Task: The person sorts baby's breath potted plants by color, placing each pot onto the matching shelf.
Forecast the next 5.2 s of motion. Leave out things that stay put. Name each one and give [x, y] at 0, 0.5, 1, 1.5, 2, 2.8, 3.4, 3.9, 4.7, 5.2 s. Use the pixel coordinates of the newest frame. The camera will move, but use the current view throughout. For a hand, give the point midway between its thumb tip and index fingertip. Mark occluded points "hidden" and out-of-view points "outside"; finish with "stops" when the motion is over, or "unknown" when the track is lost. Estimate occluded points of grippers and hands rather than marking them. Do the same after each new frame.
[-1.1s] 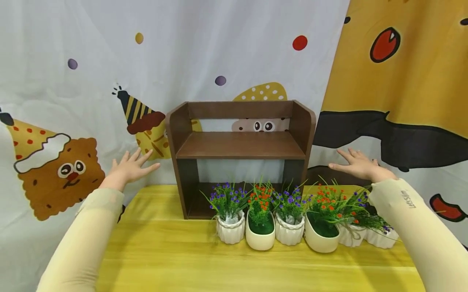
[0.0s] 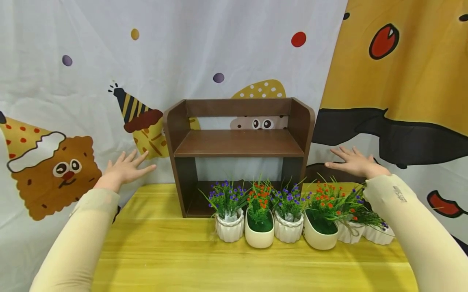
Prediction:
right hand: [332, 157] [332, 156] [332, 148] [332, 133] [299, 175] [247, 241] [238, 238] [234, 235] [229, 217] [226, 215]

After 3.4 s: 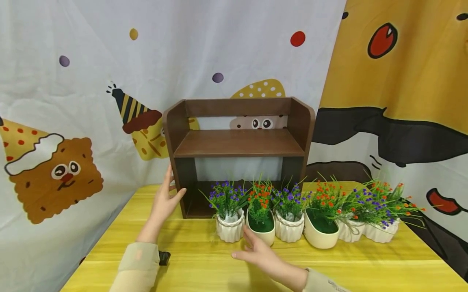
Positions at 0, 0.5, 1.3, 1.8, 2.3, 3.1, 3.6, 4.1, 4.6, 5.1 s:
purple baby's breath in white ribbed pot: [230, 217] [230, 217] [223, 217] [223, 217] [223, 217] [221, 216] [217, 206] [213, 200] [211, 194] [212, 186]
right hand: [240, 239] [235, 236] [230, 218] [227, 215] [224, 217] [219, 217] [216, 207] [211, 201] [209, 194] [209, 185]

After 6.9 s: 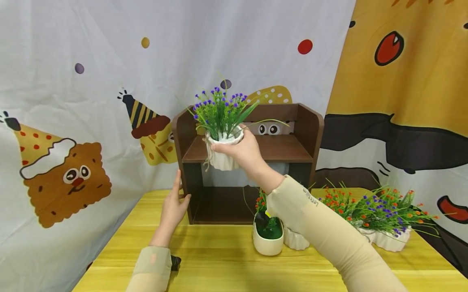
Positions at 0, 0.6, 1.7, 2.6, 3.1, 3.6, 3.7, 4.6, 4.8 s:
purple baby's breath in white ribbed pot: [224, 136] [222, 122] [219, 117] [208, 123] [203, 129] [202, 133] stops
right hand: [223, 135] [219, 121] [216, 117] [206, 123] [203, 126] [203, 130] [203, 130] [203, 130] [209, 130]

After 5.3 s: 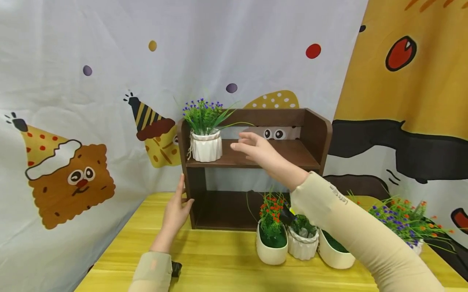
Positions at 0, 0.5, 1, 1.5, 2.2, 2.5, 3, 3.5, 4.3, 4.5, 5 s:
orange baby's breath in cream oval pot: [272, 235] [272, 235] [272, 235] [272, 235] [272, 235] [270, 234] [266, 234] [262, 234] [245, 238] [242, 238] [234, 238]
right hand: [235, 139] [265, 174] [287, 213] [292, 247] [284, 251] [280, 246] [271, 239] [266, 237] [250, 242] [248, 243] [241, 242]

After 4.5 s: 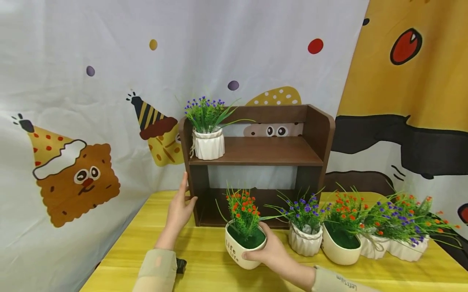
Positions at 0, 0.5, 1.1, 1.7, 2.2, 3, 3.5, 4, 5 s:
orange baby's breath in cream oval pot: [245, 235] [237, 236] [237, 228] [237, 224] [234, 220] [225, 211] [221, 209] [220, 209] [223, 203]
right hand: [251, 240] [244, 239] [242, 231] [242, 226] [238, 223] [228, 214] [223, 210] [223, 211] [234, 205]

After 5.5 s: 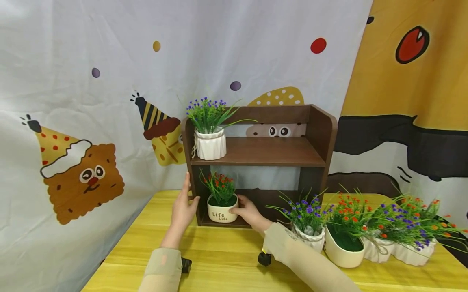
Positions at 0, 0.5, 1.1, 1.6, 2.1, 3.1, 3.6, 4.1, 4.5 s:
right hand: [233, 203] [231, 202] [235, 206] [241, 221] [263, 241] [326, 245] [324, 239] [318, 234] [318, 234]

